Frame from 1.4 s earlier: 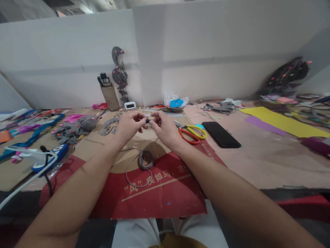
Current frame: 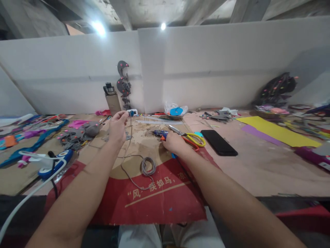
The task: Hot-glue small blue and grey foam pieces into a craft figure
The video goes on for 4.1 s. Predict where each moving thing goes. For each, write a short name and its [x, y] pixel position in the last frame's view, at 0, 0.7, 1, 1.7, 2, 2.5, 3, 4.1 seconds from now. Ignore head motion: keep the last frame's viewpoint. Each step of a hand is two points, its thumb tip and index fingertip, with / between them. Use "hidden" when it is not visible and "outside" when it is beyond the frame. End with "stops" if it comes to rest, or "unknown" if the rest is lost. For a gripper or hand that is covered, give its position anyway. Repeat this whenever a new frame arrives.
small blue foam piece: [131, 113] [134, 116] [136, 116] stops
blue hot glue gun: [162, 135] [156, 119] [157, 120] stops
left hand: [129, 113]/[127, 113] [132, 115]/[130, 117] [134, 115]/[132, 117] [135, 115]/[134, 116] [135, 115]/[135, 116] [134, 114]/[133, 116] stops
right hand: [163, 141]/[165, 138] [155, 131]/[154, 121] [154, 131]/[153, 122] [154, 131]/[153, 122] [154, 131]/[153, 123] [155, 130]/[154, 124] [154, 131]/[154, 123] [154, 130]/[155, 121]

